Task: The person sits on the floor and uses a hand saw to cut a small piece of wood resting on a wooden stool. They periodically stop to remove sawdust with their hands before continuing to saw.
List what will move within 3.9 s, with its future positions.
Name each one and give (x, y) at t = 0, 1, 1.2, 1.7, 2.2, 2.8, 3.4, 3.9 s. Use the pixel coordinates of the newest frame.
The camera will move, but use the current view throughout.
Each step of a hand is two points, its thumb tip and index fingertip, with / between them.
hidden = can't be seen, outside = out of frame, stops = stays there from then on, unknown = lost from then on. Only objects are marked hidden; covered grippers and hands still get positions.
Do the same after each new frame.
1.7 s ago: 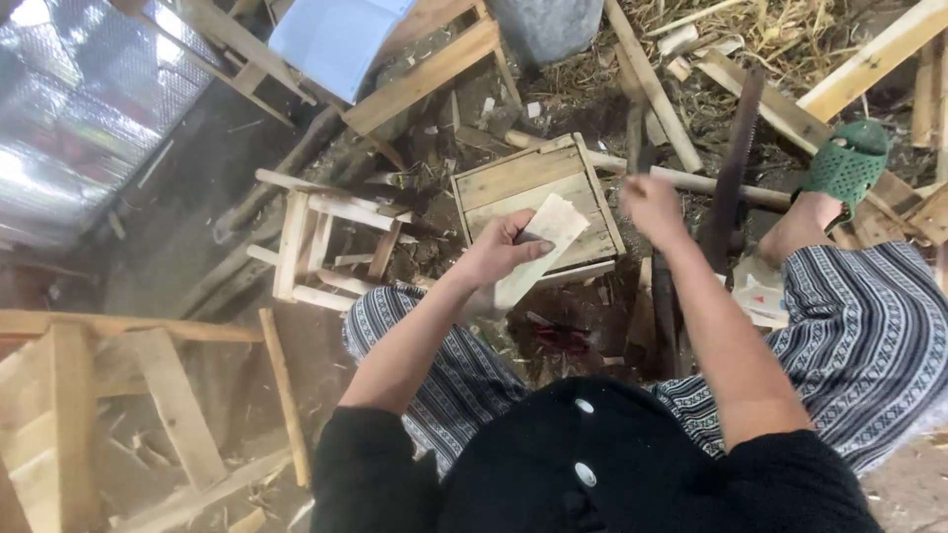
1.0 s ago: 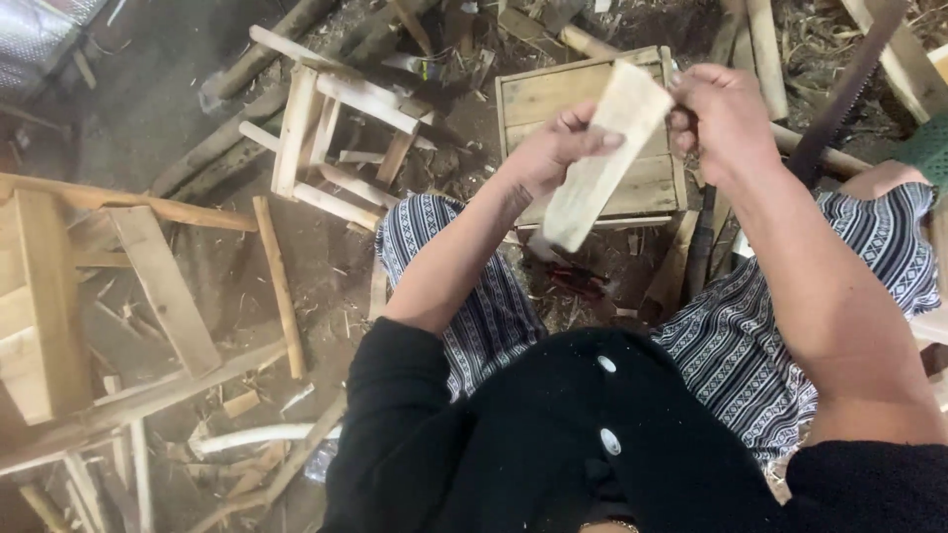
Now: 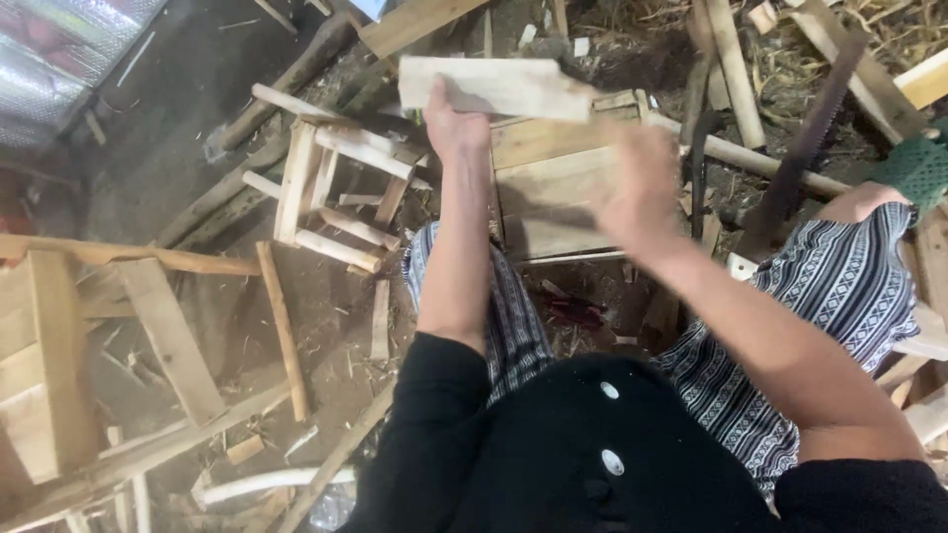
small pale wooden slat: (496, 89) (475, 94) (476, 95) (479, 98) (530, 108) (615, 116) (586, 117) (591, 119)
hand saw with black and white handle: (795, 160) (795, 160) (795, 160) (795, 160) (795, 160) (795, 160) (795, 160) (835, 124)
left hand: (435, 82)/(441, 73) (420, 101)/(424, 99) (422, 99)/(426, 97) (424, 101)/(430, 93) (475, 96)/(482, 90) (583, 175)/(571, 85) (570, 156)/(550, 128) (577, 154)/(561, 121)
right hand: (601, 166)/(586, 117) (517, 304)/(499, 267) (519, 318)/(499, 296) (524, 340)/(503, 327) (611, 134)/(634, 105) (686, 98)/(681, 91) (678, 231)/(689, 209) (725, 238)/(760, 229)

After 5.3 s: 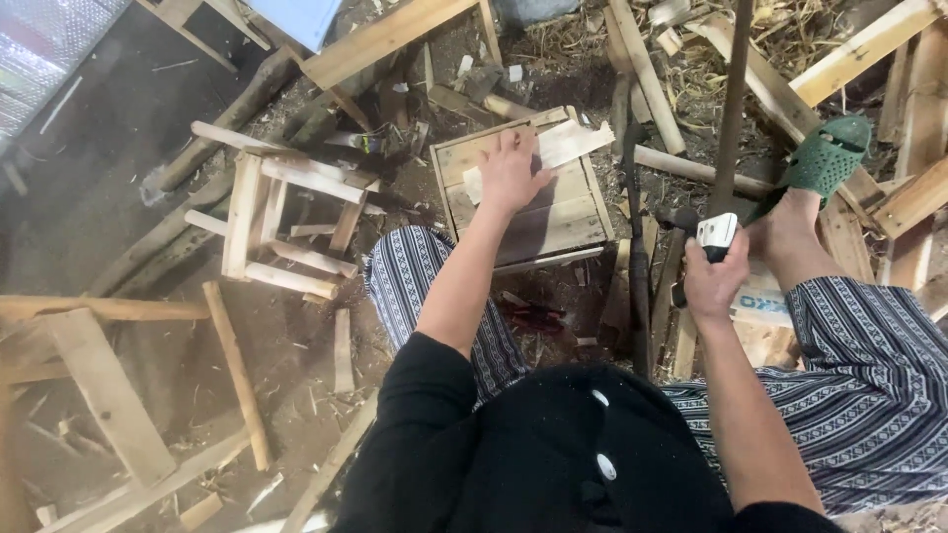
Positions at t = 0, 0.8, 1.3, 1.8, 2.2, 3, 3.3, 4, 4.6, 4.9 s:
hand saw with black and white handle: (729, 133) (612, 167) (607, 166) (608, 148) (616, 134) (605, 130) (595, 139) (597, 180) (587, 150) (583, 125)
left hand: (550, 176)/(532, 134) (555, 172)/(542, 138) (561, 169)/(544, 134) (565, 151)/(542, 137) stops
right hand: (693, 237)/(719, 223) (616, 273)/(640, 248) (610, 274)/(633, 252) (616, 284)/(637, 261) (614, 290)/(633, 266) (617, 281)/(634, 258) (618, 283)/(637, 259) (637, 311)/(655, 289) (619, 283)/(635, 262) (610, 261)/(627, 244)

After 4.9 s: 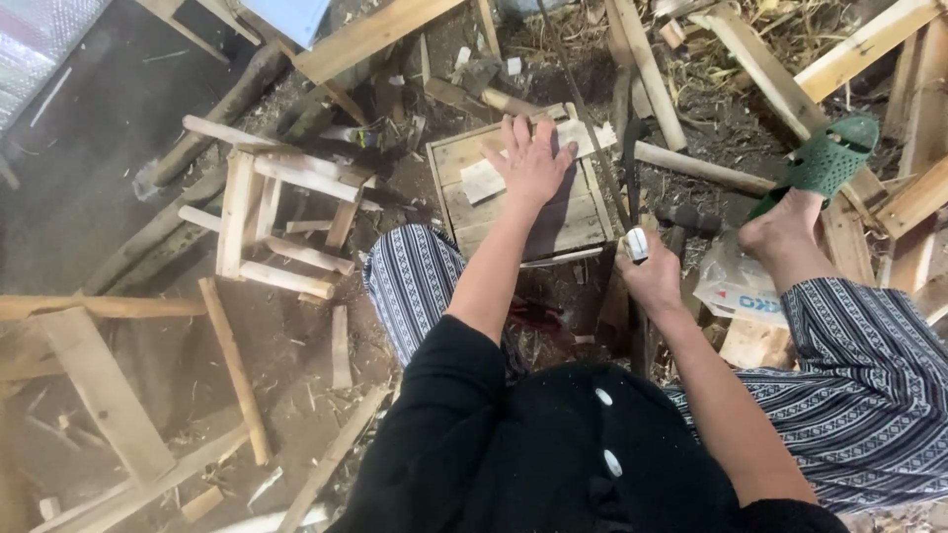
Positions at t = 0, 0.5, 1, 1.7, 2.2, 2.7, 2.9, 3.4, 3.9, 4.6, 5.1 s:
hand saw with black and white handle: (597, 147) (625, 223) (602, 155) (600, 148) (619, 202) (626, 222) (618, 201) (627, 222) (598, 153) (602, 152) (618, 195)
right hand: (613, 258)/(631, 241) (639, 326)/(661, 302) (613, 263)/(631, 245) (617, 260)/(633, 241) (632, 310)/(644, 289) (647, 330)/(661, 306) (632, 310)/(648, 288) (647, 331)/(661, 304) (620, 260)/(631, 241) (621, 262)/(631, 240) (649, 307)/(652, 277)

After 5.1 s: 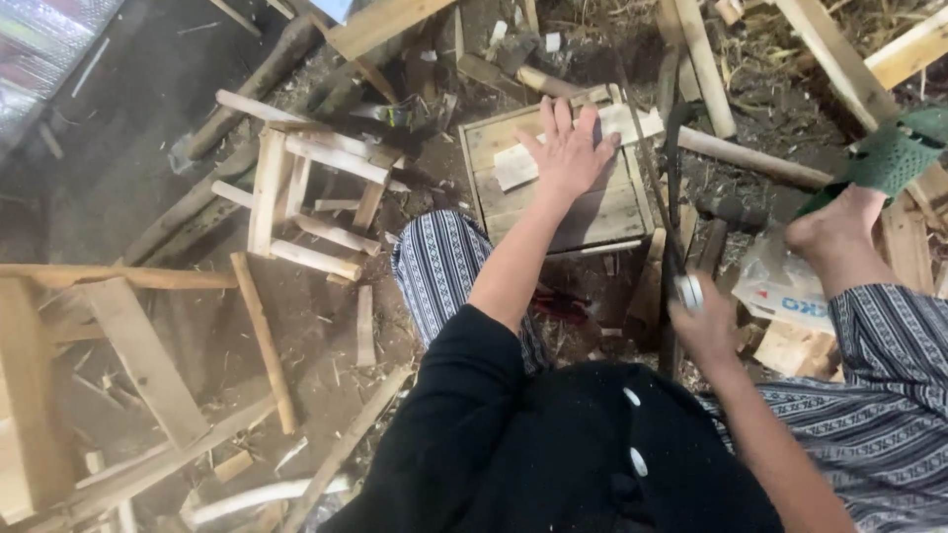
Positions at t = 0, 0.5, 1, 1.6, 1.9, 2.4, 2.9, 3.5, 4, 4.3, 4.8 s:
hand saw with black and white handle: (655, 185) (663, 213) (645, 151) (646, 142) (666, 224) (660, 189) (647, 143) (652, 145) (672, 213) (652, 142) (649, 149)
right hand: (680, 305)/(686, 273) (685, 336)/(695, 305) (670, 277)/(675, 250) (664, 266)/(673, 232) (686, 339)/(699, 305) (680, 302)/(685, 267) (663, 242)/(674, 231) (677, 258)/(681, 233) (689, 328)/(700, 293) (677, 260)/(680, 226) (677, 265)/(682, 233)

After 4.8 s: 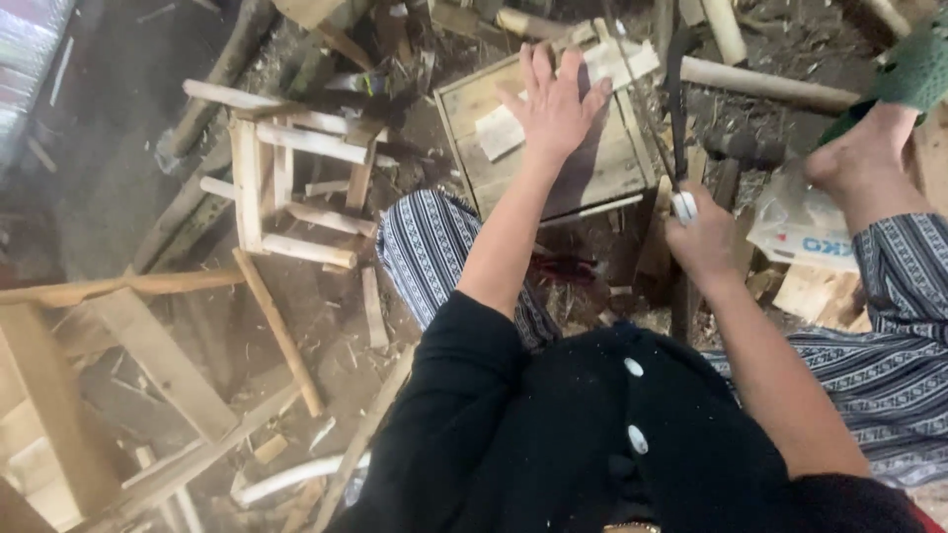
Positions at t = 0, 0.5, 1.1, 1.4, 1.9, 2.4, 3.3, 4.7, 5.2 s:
hand saw with black and white handle: (638, 96) (665, 170) (662, 165) (648, 114) (737, 71) (780, 84) (727, 107) (644, 112) (646, 118)
left hand: (606, 84)/(575, 60) (606, 83)/(576, 65) (600, 79)/(574, 57) (605, 79)/(575, 52) (602, 76)/(569, 57) (595, 90)/(575, 45) (584, 76)/(580, 76) (594, 87)/(577, 62) (597, 81)/(575, 54)
right hand: (678, 219)/(681, 184) (695, 296)/(707, 258) (695, 287)/(700, 250) (686, 243)/(688, 203) (723, 227)/(749, 202) (744, 244)/(768, 225) (720, 254)/(745, 221) (660, 239)/(684, 210) (666, 246)/(686, 216)

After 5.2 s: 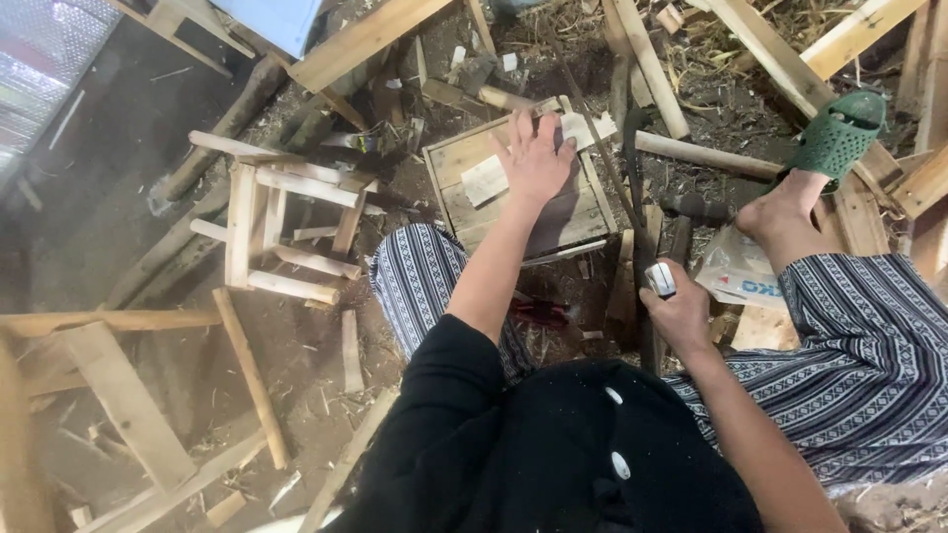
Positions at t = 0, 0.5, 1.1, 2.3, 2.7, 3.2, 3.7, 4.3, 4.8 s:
hand saw with black and white handle: (616, 178) (630, 217) (612, 174) (596, 150) (634, 234) (594, 137) (629, 202) (639, 232) (604, 153)
right hand: (639, 291)/(655, 265) (648, 323)/(664, 294) (655, 291)/(654, 254) (643, 265)/(640, 229) (668, 343)/(678, 311) (631, 242)/(634, 223) (666, 312)/(665, 286) (671, 345)/(678, 310) (648, 262)/(642, 233)

